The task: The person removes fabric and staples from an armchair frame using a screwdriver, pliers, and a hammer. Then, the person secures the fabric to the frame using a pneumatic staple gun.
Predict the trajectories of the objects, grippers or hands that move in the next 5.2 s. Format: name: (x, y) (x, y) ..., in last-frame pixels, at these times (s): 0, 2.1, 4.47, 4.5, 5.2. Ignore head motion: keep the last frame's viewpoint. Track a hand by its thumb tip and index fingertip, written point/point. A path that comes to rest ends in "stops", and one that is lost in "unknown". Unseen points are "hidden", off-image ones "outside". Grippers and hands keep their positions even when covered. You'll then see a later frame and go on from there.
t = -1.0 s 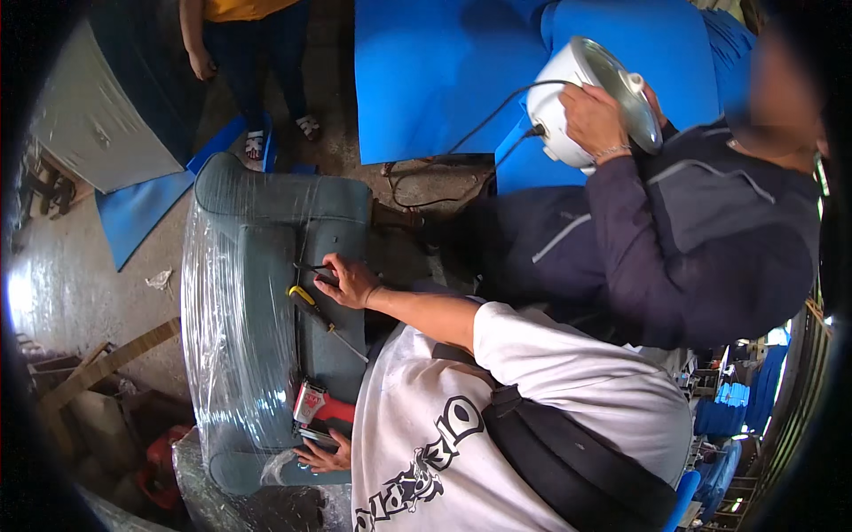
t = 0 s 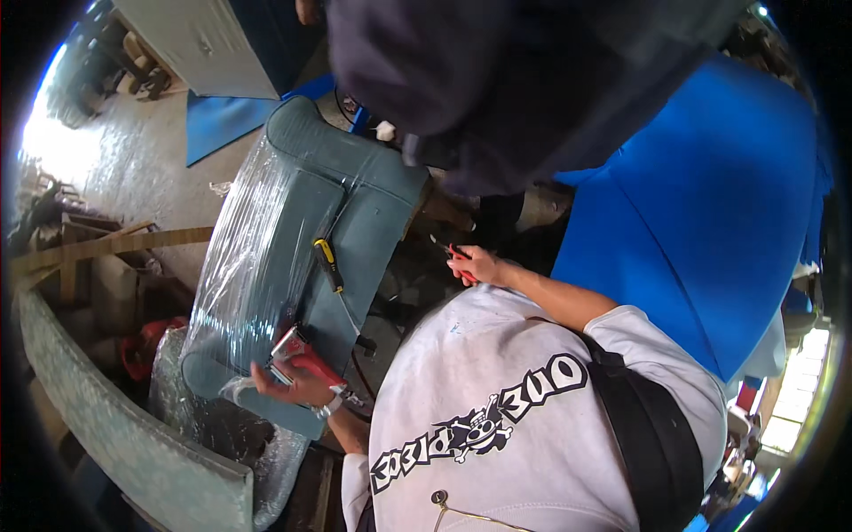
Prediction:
large yellow and black screwdriver: (337, 286) (317, 291) (439, 192) (440, 192) (436, 231)
red-handled pliers: (455, 255) hidden (450, 210) stops
left hand: (276, 358)/(253, 365) (359, 240)/(348, 241) (486, 218)/(473, 209) (485, 218)/(472, 209) (431, 195)/(431, 192)
right hand: (448, 260)/(455, 269) (444, 223)/(442, 219) (462, 185)/(455, 177) (463, 187)/(456, 177) (464, 210)/(450, 213)

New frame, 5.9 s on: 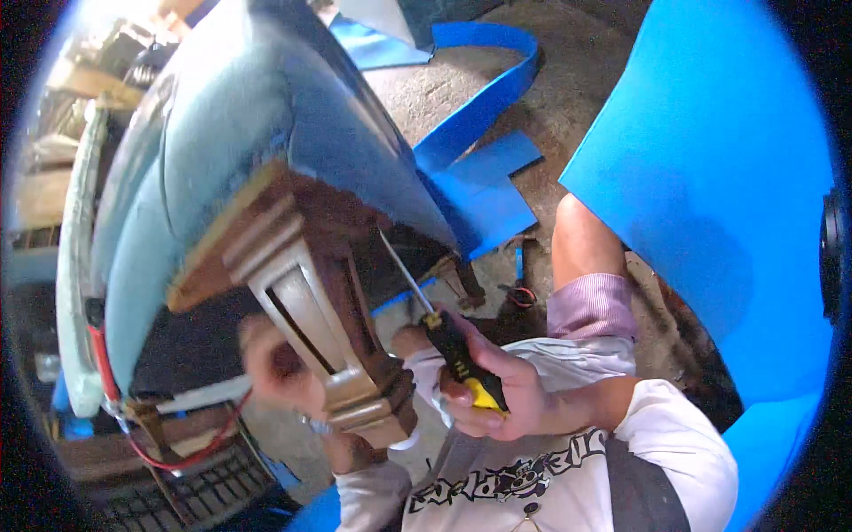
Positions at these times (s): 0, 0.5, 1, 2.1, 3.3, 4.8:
large yellow and black screwdriver: (434, 322) (419, 340) (419, 331) hidden hidden hidden
hammer with blue and black handle: (519, 259) (519, 259) (519, 259) (517, 220) (524, 258) (572, 292)
left hand: (309, 333)/(299, 319) (420, 446)/(405, 380) (410, 414)/(412, 355) (404, 486)/(402, 441) (285, 102)/(180, 58) unknown
right hand: (481, 345)/(439, 313) (447, 346)/(415, 323) (431, 347)/(422, 300) (517, 248)/(520, 255) (509, 273)/(517, 273) (568, 315)/(579, 306)

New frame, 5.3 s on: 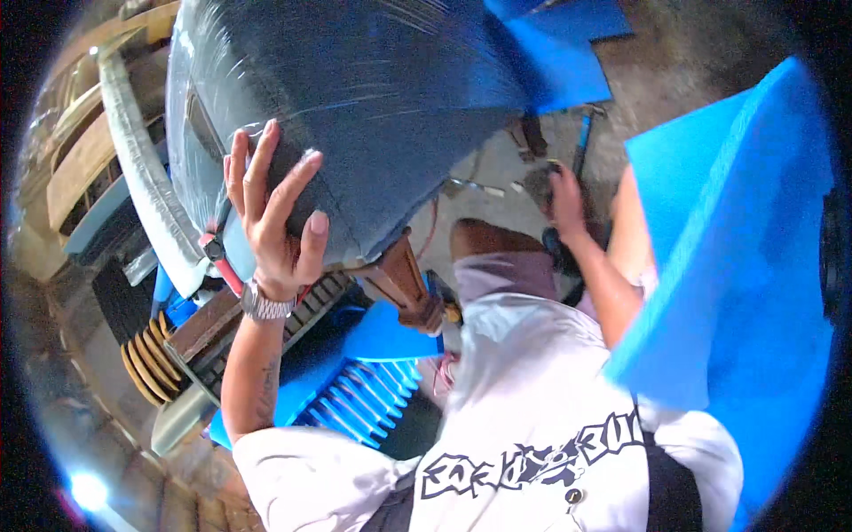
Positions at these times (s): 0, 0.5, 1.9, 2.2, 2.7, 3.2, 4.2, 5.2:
large yellow and black screwdriver: hidden (427, 308) hidden hidden hidden (350, 388) hidden hidden
small yellow and black screwdriver: (515, 255) (515, 255) (515, 255) (515, 255) (498, 285) (388, 513) (270, 419) (266, 428)
left hand: (326, 206)/(316, 145) (326, 187)/(322, 140) (505, 343)/(511, 343) (529, 272)/(536, 273) (496, 275)/(502, 273) (373, 510)/(379, 515) (274, 350)/(276, 334) (262, 342)/(271, 326)
right hand: (558, 178)/(562, 164) (438, 347)/(442, 304) (429, 326)/(413, 307) (500, 290)/(493, 272) (477, 319)/(472, 294) (375, 517)/(385, 506) (272, 450)/(273, 422) (282, 458)/(270, 429)

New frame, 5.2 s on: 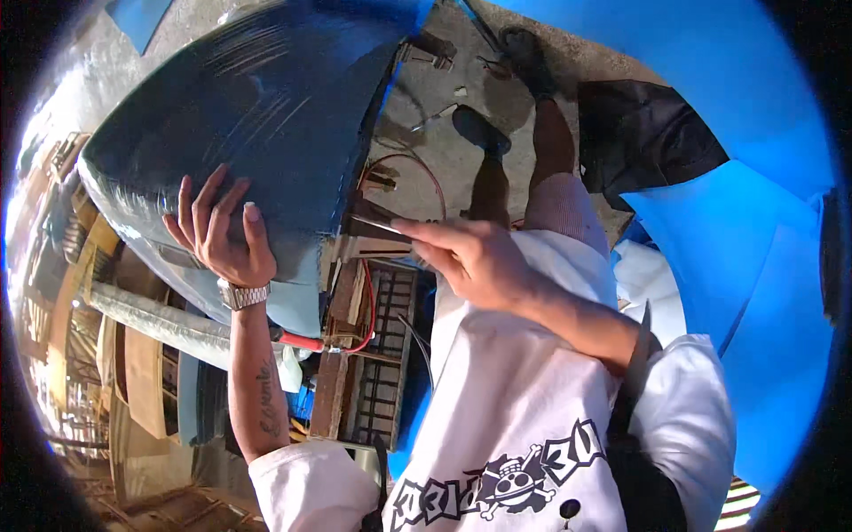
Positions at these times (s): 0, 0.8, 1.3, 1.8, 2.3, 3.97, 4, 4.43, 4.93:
small yellow and black screwdriver: (391, 227) (366, 215) (385, 230) (379, 222) (385, 218) (370, 201) (370, 200) (359, 193) (381, 209)
left hand: (253, 202)/(246, 180) (253, 199)/(251, 185) (251, 203)/(251, 182) (255, 203)/(256, 184) (265, 196)/(265, 180) (244, 195)/(251, 179) stops
right hand: (426, 241)/(406, 206) (386, 208)/(370, 204) (420, 237)/(396, 216) (403, 218)/(384, 209) (404, 209)/(387, 203) (400, 197)/(372, 182) (398, 194)/(372, 180) (380, 171)/(374, 178) (393, 216)/(376, 206)

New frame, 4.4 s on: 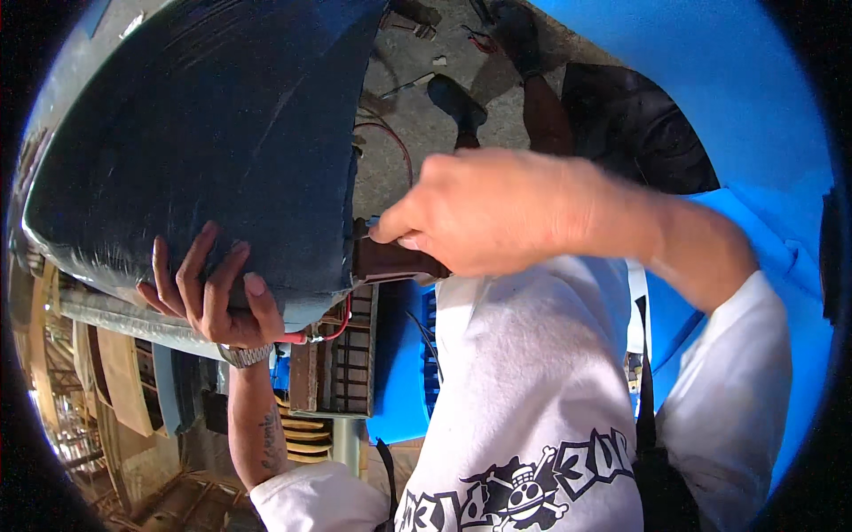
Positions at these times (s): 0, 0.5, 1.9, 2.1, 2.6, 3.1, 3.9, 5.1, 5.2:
small yellow and black screwdriver: (370, 235) (393, 247) (389, 241) (384, 239) (368, 239) (382, 255) (404, 212) (405, 243) (415, 242)
left hand: (247, 274)/(244, 247) (245, 273)/(243, 245) (249, 285)/(247, 246) (245, 280)/(243, 245) (253, 268)/(252, 245) (242, 272)/(243, 246) (254, 274)/(252, 241) (286, 306)/(283, 280) (286, 315)/(283, 287)
right hand: (416, 242)/(402, 239) (420, 274)/(397, 259) (431, 249)/(410, 245) (427, 245)/(408, 244) (429, 239)/(409, 239) (418, 277)/(389, 256) (444, 232)/(413, 211) (464, 244)/(442, 238) (465, 252)/(438, 252)

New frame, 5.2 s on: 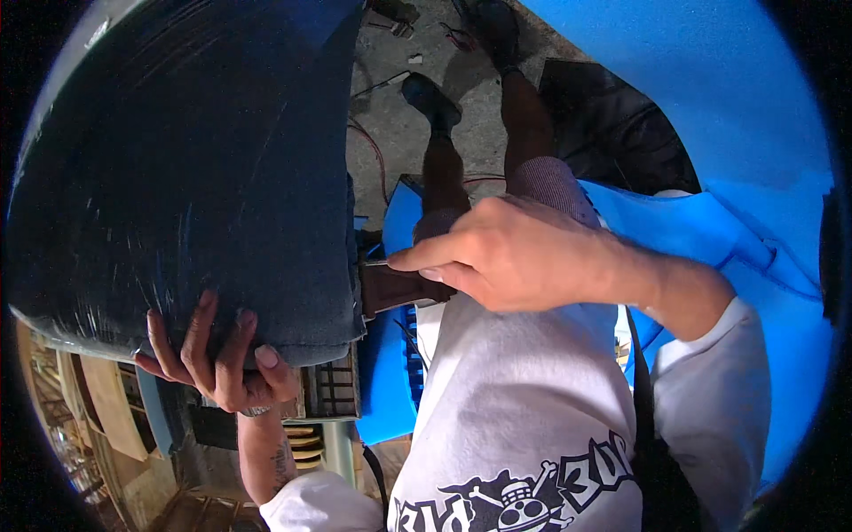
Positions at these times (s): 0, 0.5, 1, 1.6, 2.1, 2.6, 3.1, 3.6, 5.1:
small yellow and black screwdriver: (383, 262) (348, 221) (339, 219) (358, 273) (374, 213) (352, 202) (411, 306) (369, 218) hidden
left hand: (256, 345)/(251, 314) (201, 305)/(200, 272) (201, 285)/(203, 261) (224, 310)/(218, 273) (217, 312)/(213, 279) (217, 307)/(217, 272) (322, 373)/(315, 352) (228, 311)/(225, 275) (253, 323)/(243, 325)
right hand: (437, 271)/(408, 271) (399, 232)/(385, 236) (414, 228)/(375, 222) (370, 299)/(356, 265) (415, 230)/(381, 213) (429, 194)/(397, 201) (439, 319)/(418, 308) (419, 239)/(379, 213) (501, 113)/(505, 110)

